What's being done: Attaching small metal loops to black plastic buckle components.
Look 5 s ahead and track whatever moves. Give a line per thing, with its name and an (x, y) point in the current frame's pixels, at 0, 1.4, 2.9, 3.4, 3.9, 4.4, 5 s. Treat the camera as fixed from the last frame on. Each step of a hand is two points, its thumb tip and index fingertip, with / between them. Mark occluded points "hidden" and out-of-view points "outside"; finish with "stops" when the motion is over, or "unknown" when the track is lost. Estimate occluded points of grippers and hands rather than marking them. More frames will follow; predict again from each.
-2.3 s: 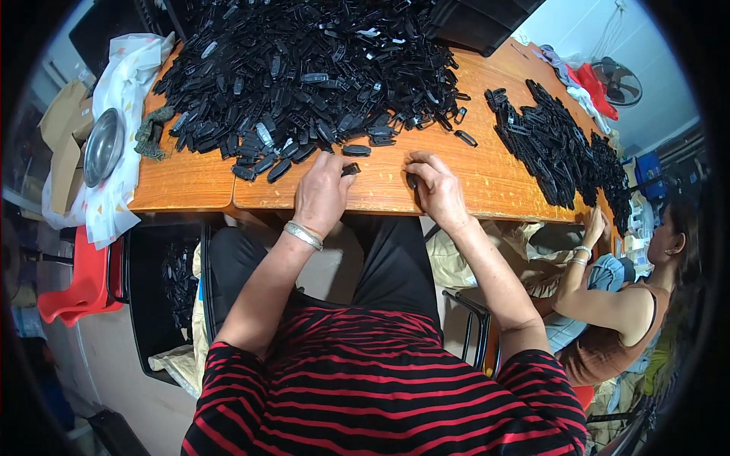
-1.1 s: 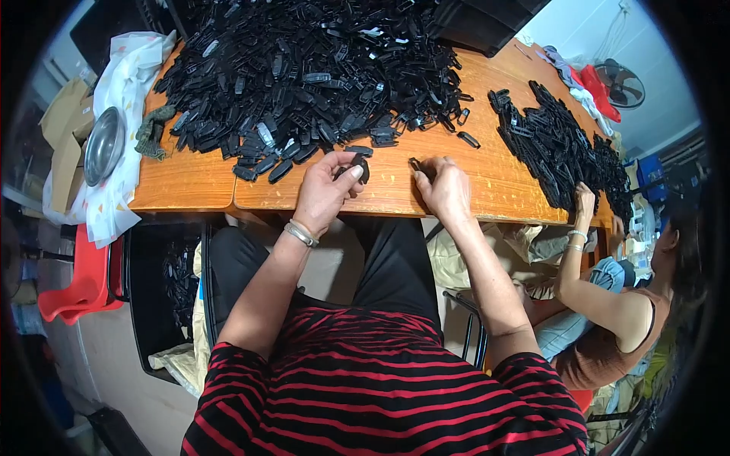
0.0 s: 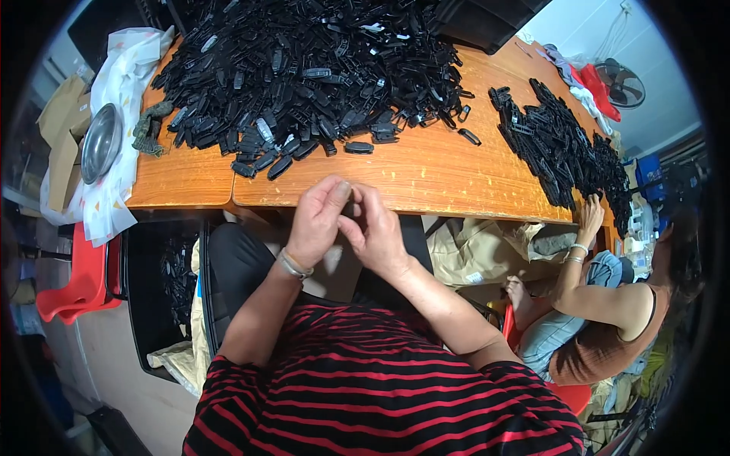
black plastic buckle body: hidden (362, 160) (358, 170) (362, 174) (367, 177) hidden hidden
small dark metal loop: (469, 137) (445, 148) (377, 169) (374, 177) (377, 180) hidden hidden
black plastic buckle body: (358, 147) (358, 147) (358, 147) (358, 147) (358, 147) (358, 147) (381, 151)
left hand: (345, 184)/(357, 195) (359, 163)/(351, 157) (356, 174)/(357, 161) (360, 183)/(359, 164) (359, 181)/(362, 164) (364, 186)/(372, 191) (383, 160)/(374, 144)
right hand: (336, 219)/(351, 190) (445, 152)/(451, 148) (381, 182)/(383, 169) (373, 191)/(383, 178) (378, 193)/(385, 179) (366, 209)/(378, 180) (410, 125)/(407, 111)

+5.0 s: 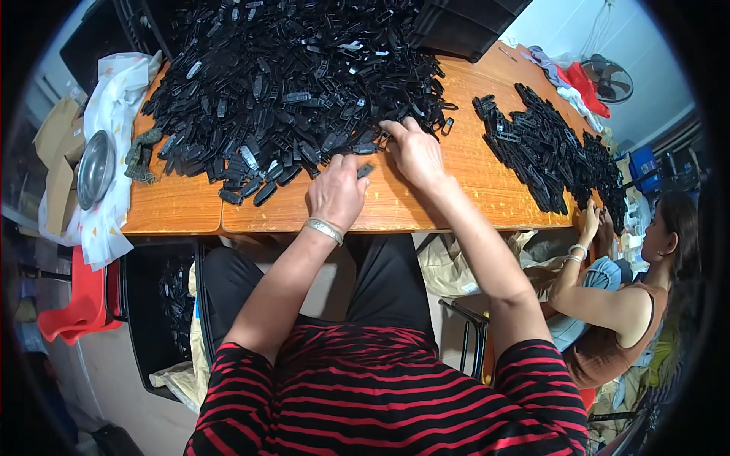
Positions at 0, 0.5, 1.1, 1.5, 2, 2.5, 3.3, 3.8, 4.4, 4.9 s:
black plastic buckle body: (363, 171) (347, 177) (345, 182) (342, 177) (344, 179) (347, 184) (210, 261) hidden hidden hidden
small dark metal loop: hidden (387, 143) (360, 177) (362, 169) (357, 182) (358, 188) hidden hidden hidden hidden
left hand: (366, 179)/(356, 163) (355, 182)/(349, 169) (341, 176)/(342, 164) (341, 180)/(340, 164) (343, 187)/(338, 172) (345, 187)/(343, 173) (190, 232)/(213, 248) (216, 210)/(214, 197) (366, 155)/(365, 150) (363, 161)/(364, 157)
right hand: (392, 142)/(388, 127) (391, 144)/(395, 137) (359, 186)/(362, 163) (363, 178)/(368, 170) (356, 190)/(359, 178) (355, 199)/(359, 184) (319, 234)/(319, 210) (395, 144)/(390, 136) (395, 172)/(397, 167) (406, 187)/(410, 175)

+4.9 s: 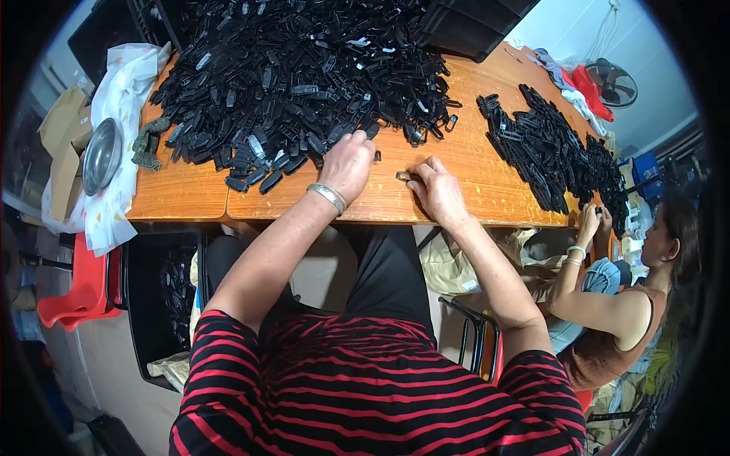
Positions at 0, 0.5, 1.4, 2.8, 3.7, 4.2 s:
small dark metal loop: (407, 177) (397, 166) hidden hidden hidden hidden
black plastic buckle body: hidden (346, 148) (346, 148) (377, 168) (364, 165) (368, 167)
small dark metal loop: hidden hidden hidden (406, 162) (405, 167) (382, 167)
left hand: (367, 155)/(368, 151) (382, 169)/(385, 155) (374, 181)/(382, 191) (373, 175)/(367, 166) (364, 170)/(364, 163) (367, 172)/(365, 161)
right hand: (409, 181)/(413, 170) (396, 172)/(399, 161) (365, 206)/(378, 182) (391, 161)/(415, 158) (406, 175)/(419, 169) (381, 179)/(388, 169)

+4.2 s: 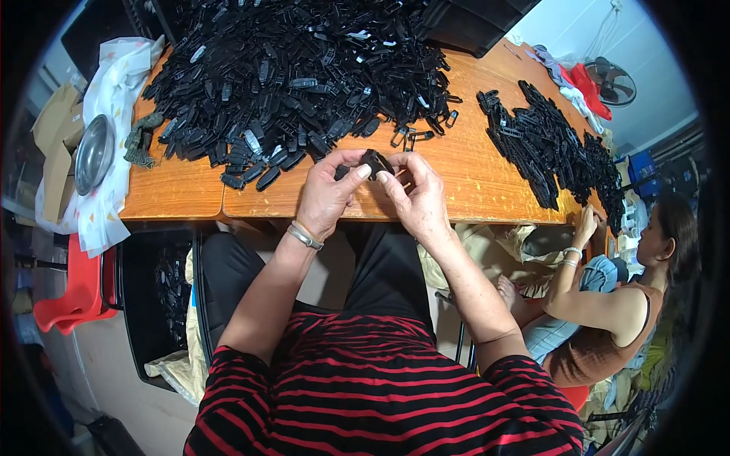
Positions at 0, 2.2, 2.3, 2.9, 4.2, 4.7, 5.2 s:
black plastic buckle body: hidden (289, 183) (289, 184) (326, 188) (326, 186) hidden hidden
small dark metal loop: hidden (412, 138) (412, 138) (337, 183) (338, 188) hidden hidden
left hand: (367, 168)/(366, 156) (287, 183)/(284, 174) (288, 185)/(284, 175) (323, 192)/(328, 182) (323, 195)/(322, 175) (323, 194)/(333, 193) (226, 203)/(237, 215)
right hand: (382, 175)/(389, 165) (408, 147)/(415, 142) (408, 148)/(415, 143) (345, 186)/(336, 175) (338, 198)/(340, 181) (331, 215)/(340, 185) (387, 162)/(387, 153)

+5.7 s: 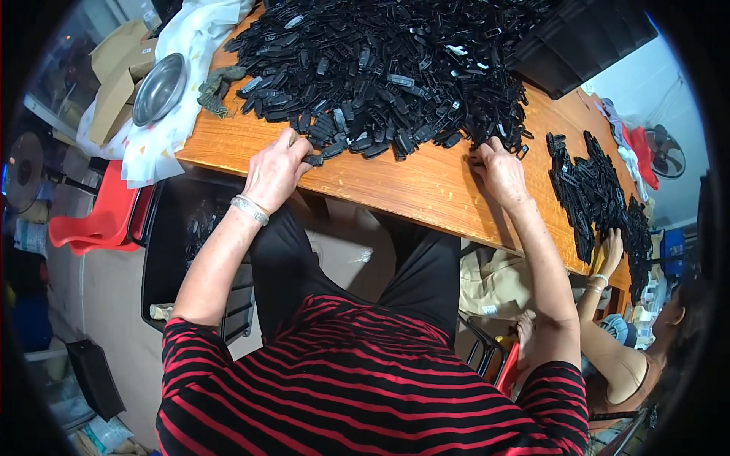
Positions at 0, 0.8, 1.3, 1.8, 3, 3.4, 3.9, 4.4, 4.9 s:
black plastic buckle body: (311, 160) (375, 178) (372, 195) hidden hidden hidden hidden hidden hidden
small dark metal loop: (476, 161) (387, 178) hidden hidden hidden hidden hidden hidden hidden
black plastic buckle body: (333, 149) (333, 149) (333, 149) (333, 149) (354, 169) (383, 172) (399, 177) (397, 180) hidden
small dark metal loop: hidden (500, 161) (500, 161) (500, 161) (448, 176) (438, 182) (414, 181) (412, 186) hidden
left hand: (306, 162)/(305, 152) (372, 186)/(373, 169) (375, 195)/(377, 185) (300, 195)/(306, 208) (348, 176)/(343, 165) (382, 178)/(381, 164) (392, 184)/(393, 169) (391, 189)/(391, 170) (394, 198)/(400, 203)
right hand: (479, 167)/(478, 155) (388, 189)/(390, 173) (378, 207)/(385, 187) (348, 239)/(354, 211) (448, 178)/(454, 176) (437, 189)/(442, 179) (409, 189)/(411, 175) (405, 195)/(408, 179) (379, 221)/(397, 191)

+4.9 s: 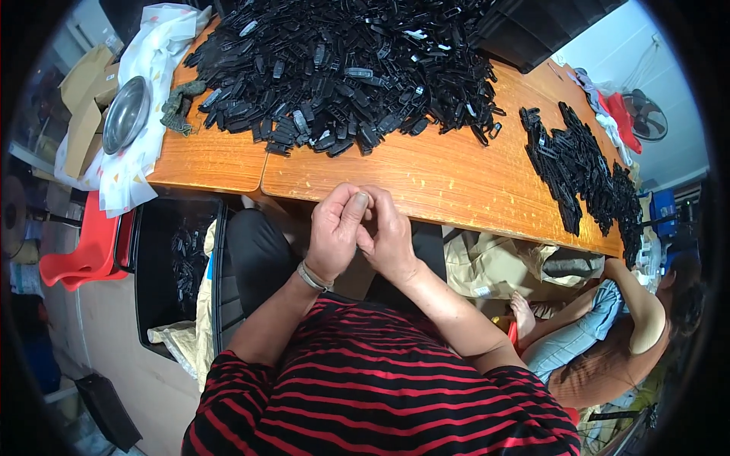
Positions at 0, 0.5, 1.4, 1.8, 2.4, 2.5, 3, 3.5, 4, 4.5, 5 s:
black plastic buckle body: hidden (338, 148) (345, 159) (347, 159) (353, 164) (354, 166) (348, 168) (350, 180) (359, 182) (358, 197) hidden
small dark metal loop: hidden hidden hidden hidden (399, 175) (397, 175) (390, 171) (367, 176) (373, 183) hidden hidden
left hand: (360, 195)/(368, 199) (340, 155)/(335, 144) (337, 162)/(335, 153) (341, 165)/(340, 153) (349, 167)/(348, 158) (349, 168)/(348, 159) (345, 175)/(340, 160) (356, 183)/(354, 165) (359, 188)/(360, 166) (362, 204)/(366, 189) (311, 202)/(320, 211)
right hand: (350, 219)/(363, 187) (479, 147)/(486, 133) (448, 144)/(447, 135) (457, 142)/(451, 120) (412, 172)/(403, 164) (409, 175)/(401, 166) (394, 177)/(401, 167) (369, 188)/(375, 173) (374, 194)/(375, 176) (363, 207)/(375, 183) (331, 237)/(336, 209)

